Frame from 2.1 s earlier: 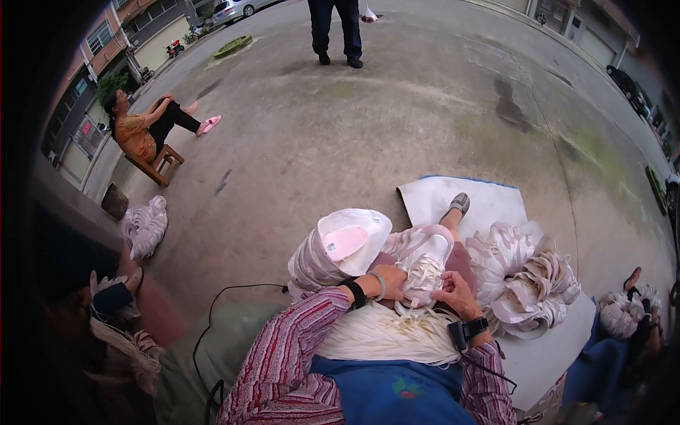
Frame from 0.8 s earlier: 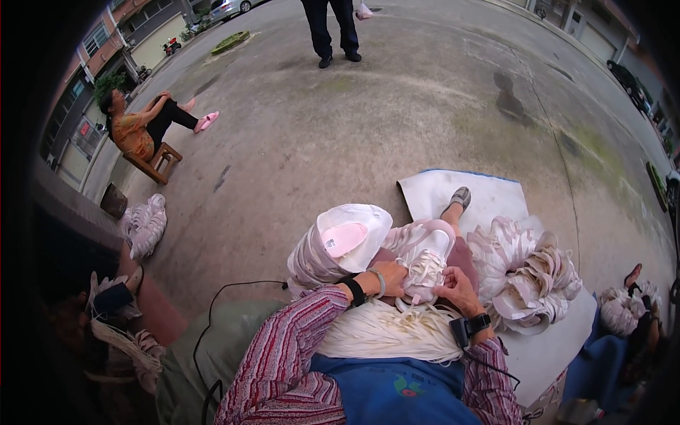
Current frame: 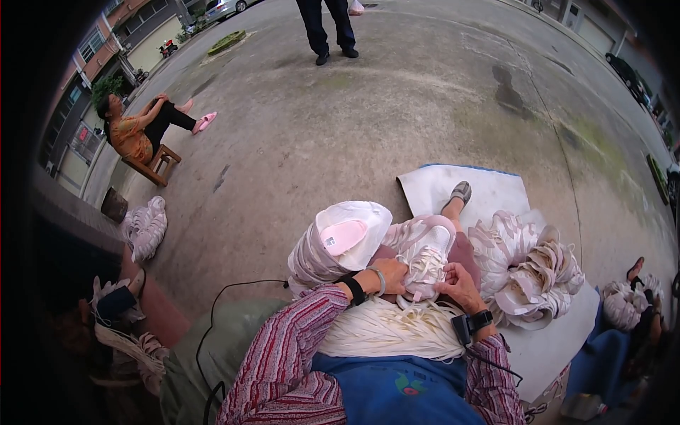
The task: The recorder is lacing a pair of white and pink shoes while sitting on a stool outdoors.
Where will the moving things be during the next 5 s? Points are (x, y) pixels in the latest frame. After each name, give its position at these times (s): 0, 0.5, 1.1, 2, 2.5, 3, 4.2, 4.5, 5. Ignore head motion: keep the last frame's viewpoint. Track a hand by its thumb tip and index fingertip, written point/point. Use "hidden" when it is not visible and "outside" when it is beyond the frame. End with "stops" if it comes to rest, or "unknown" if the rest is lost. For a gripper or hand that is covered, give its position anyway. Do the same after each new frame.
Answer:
left hand: (402, 290)/(398, 278) (402, 289)/(397, 278) (402, 290)/(398, 278) (401, 290)/(396, 278) (402, 290)/(396, 278) (402, 289)/(396, 279) (402, 289)/(397, 278) (401, 295)/(398, 284) (388, 261)/(381, 254)
right hand: (434, 288)/(443, 272) (434, 287)/(443, 272) (435, 288)/(444, 272) (434, 288)/(443, 272) (434, 288)/(443, 272) (434, 289)/(443, 272) (434, 287)/(443, 271) (434, 293)/(444, 277) (453, 275)/(459, 266)

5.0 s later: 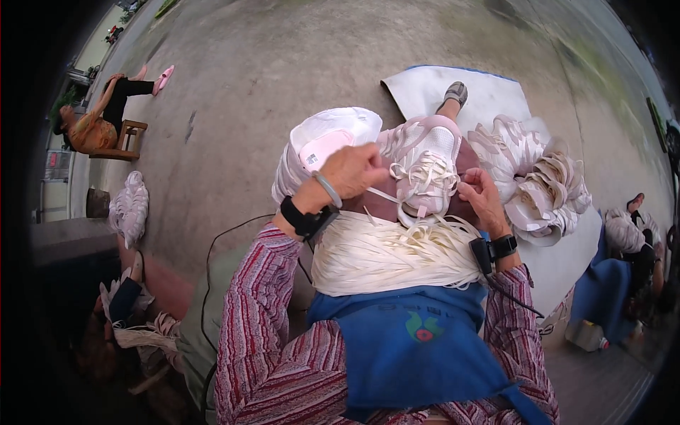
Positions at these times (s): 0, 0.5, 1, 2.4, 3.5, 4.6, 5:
nested stack of white and pink shoe uppers: (322, 146) (319, 166) (313, 174) (323, 167) (332, 176) stops
bunch of white and pink shoe uppers: (423, 166) (425, 167) (420, 171) (414, 162) (405, 168) (424, 156) (418, 158)
left hand: (382, 175)/(372, 167) (284, 160)/(281, 146) (279, 171)/(274, 157) (333, 211)/(315, 207) (393, 206)/(376, 163) (401, 217)/(408, 163) (401, 217)/(406, 162)
right hand: (459, 186)/(465, 174) (446, 180)/(453, 162) (439, 173)/(437, 157) (408, 172)/(406, 164) (416, 189)/(428, 181) (434, 201)/(441, 189) (435, 198)/(441, 188)

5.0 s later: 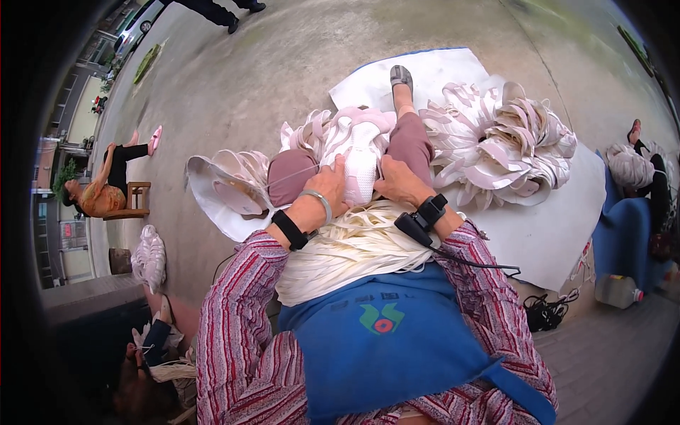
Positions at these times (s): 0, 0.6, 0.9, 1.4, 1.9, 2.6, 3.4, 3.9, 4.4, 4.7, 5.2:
bunch of white and pink shoe uppers: (348, 149) (346, 141) (352, 140) (356, 132) (353, 134) (355, 131) (351, 133) (350, 139) (349, 132) (349, 129) (353, 139)
left hand: (347, 206)/(337, 156) (341, 211)/(329, 161) (348, 213)/(349, 170) (360, 195)/(369, 161) (356, 198)/(374, 164) (366, 200)/(377, 172) (351, 189)/(354, 165) (326, 168)/(326, 169) (341, 135)/(347, 141) (365, 184)/(368, 187) (366, 216)/(363, 213)
right hand: (378, 181)/(385, 170) (373, 184)/(380, 168) (386, 173)/(393, 169) (391, 157)/(397, 156) (385, 157)/(393, 153) (382, 158)/(381, 143) (376, 147)/(377, 146) (371, 153)/(374, 138) (366, 154)/(370, 143) (386, 174)/(395, 170) (377, 184)/(389, 178)

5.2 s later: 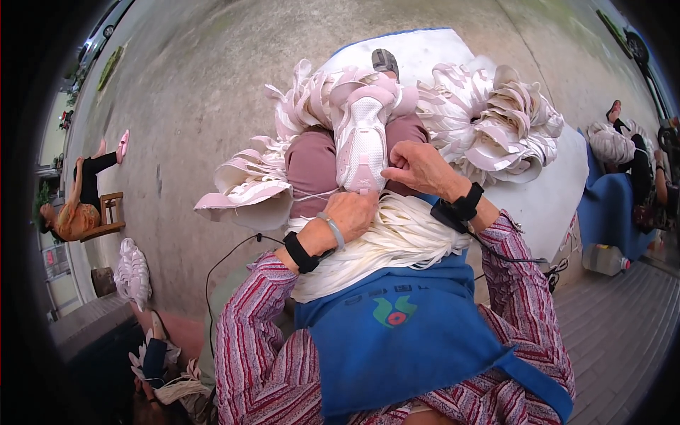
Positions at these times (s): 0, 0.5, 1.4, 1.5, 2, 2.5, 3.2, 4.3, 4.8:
bunch of white and pink shoe uppers: (357, 125) (356, 122) (353, 122) (353, 122) (350, 119) (350, 117) (353, 114) stops
left hand: (375, 207)/(370, 204) (384, 210)/(387, 202) (338, 177)/(325, 166) (337, 174)/(327, 167) (340, 170)/(333, 165) (346, 166)/(337, 160) (364, 185)/(376, 150) (371, 174)/(357, 133) (369, 169)/(355, 133)
right hand: (388, 172)/(399, 165) (378, 149)/(389, 156) (382, 152)/(392, 159) (379, 155)/(392, 160) (376, 156)/(390, 160) (380, 153)/(390, 155) (387, 151)/(395, 156) (384, 154)/(393, 155) (379, 150)/(388, 149)

